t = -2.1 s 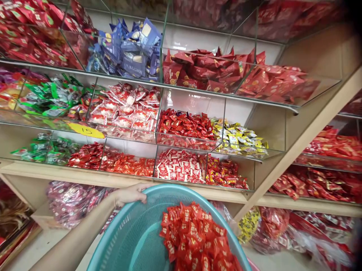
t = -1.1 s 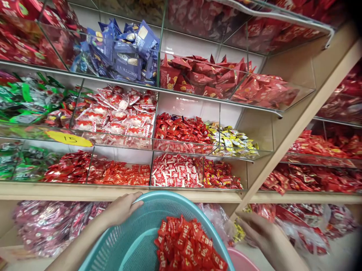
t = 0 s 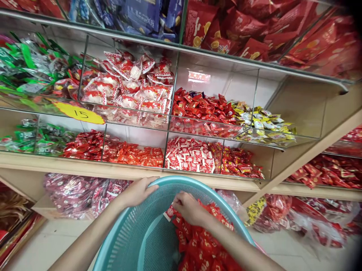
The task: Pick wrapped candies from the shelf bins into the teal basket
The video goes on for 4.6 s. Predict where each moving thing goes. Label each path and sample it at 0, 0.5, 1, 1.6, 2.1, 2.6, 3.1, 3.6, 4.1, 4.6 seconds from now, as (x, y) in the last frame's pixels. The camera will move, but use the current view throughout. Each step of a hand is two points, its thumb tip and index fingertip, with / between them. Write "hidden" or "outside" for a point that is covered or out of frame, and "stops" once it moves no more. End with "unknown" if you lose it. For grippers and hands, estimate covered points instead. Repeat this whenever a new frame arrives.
teal plastic basket: (173, 233) (170, 214) (174, 211) (173, 212) (173, 220) (176, 220) (175, 218) (175, 217) (173, 222) (174, 222)
red and white wrapped candy: hidden hidden hidden (177, 157) (173, 196) (175, 203) (174, 204) (173, 204) (173, 205) hidden
red and white wrapped candy: hidden hidden hidden hidden hidden hidden hidden (182, 155) (177, 171) (166, 206)
right hand: (175, 203)/(174, 208) (180, 187)/(180, 189) (180, 158)/(179, 162) (179, 155)/(177, 159) (178, 187)/(180, 194) (178, 196)/(176, 197) (184, 156)/(182, 158) (179, 157)/(178, 161) (183, 165)/(183, 170) (171, 202)/(169, 207)

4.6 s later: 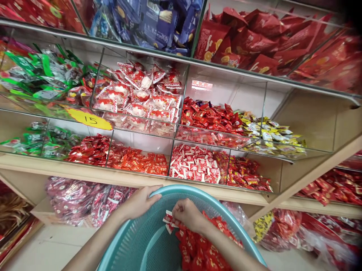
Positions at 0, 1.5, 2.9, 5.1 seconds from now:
red and white wrapped candy: hidden (185, 152) (178, 216) hidden
left hand: (163, 195)/(167, 186) (162, 195)/(165, 186) (163, 195)/(167, 187) (128, 222)/(134, 203)
right hand: (174, 214)/(173, 219) (184, 154)/(184, 159) (183, 215)/(185, 221) unknown

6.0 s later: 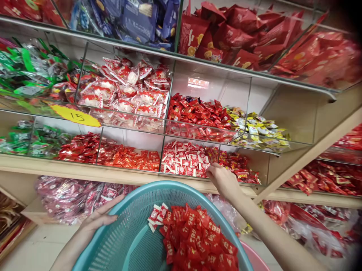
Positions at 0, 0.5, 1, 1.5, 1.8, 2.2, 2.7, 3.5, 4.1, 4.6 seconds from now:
teal plastic basket: (164, 235) (161, 239) (159, 235) (164, 231) (162, 232) (163, 238) (159, 242) (161, 238) (159, 241) (163, 233)
red and white wrapped candy: (208, 172) (173, 201) (165, 204) hidden hidden hidden hidden hidden hidden hidden
red and white wrapped candy: hidden hidden hidden hidden (173, 153) (183, 149) (156, 205) hidden hidden hidden
right hand: (209, 171)/(210, 177) (182, 193)/(182, 200) (169, 198)/(168, 202) (177, 157)/(178, 162) (171, 155)/(173, 159) (180, 153)/(180, 160) (161, 211)/(162, 218) (157, 215)/(155, 218) (161, 227)/(162, 232) (171, 184)/(172, 188)

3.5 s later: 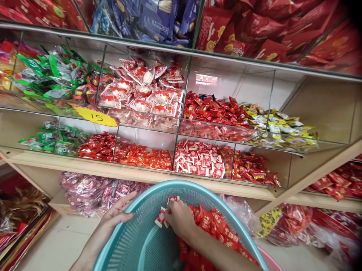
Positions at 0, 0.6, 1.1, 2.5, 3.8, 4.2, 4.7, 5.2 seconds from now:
red and white wrapped candy: hidden hidden hidden hidden hidden (204, 161) (211, 161) (169, 235)
right hand: (171, 213)/(169, 215) (175, 225)/(176, 229) (185, 183)/(187, 187) (180, 215)/(186, 223) (212, 166)/(214, 171) (205, 161)/(207, 162) (213, 160)/(214, 164) (173, 234)/(181, 240)

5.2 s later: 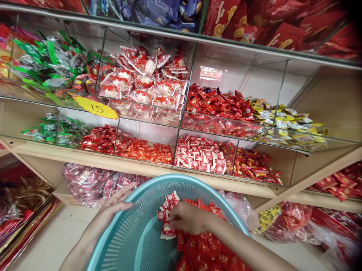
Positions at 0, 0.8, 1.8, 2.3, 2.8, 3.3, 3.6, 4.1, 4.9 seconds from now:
red and white wrapped candy: hidden hidden hidden hidden hidden hidden hidden (199, 161) (179, 194)
right hand: (172, 226)/(179, 232) (178, 221)/(175, 221) (165, 243)/(169, 236) (170, 217)/(174, 216) (173, 214)/(173, 207) (204, 164)/(200, 165) (204, 164)/(201, 168) (203, 165)/(201, 170) (185, 184)/(186, 189)

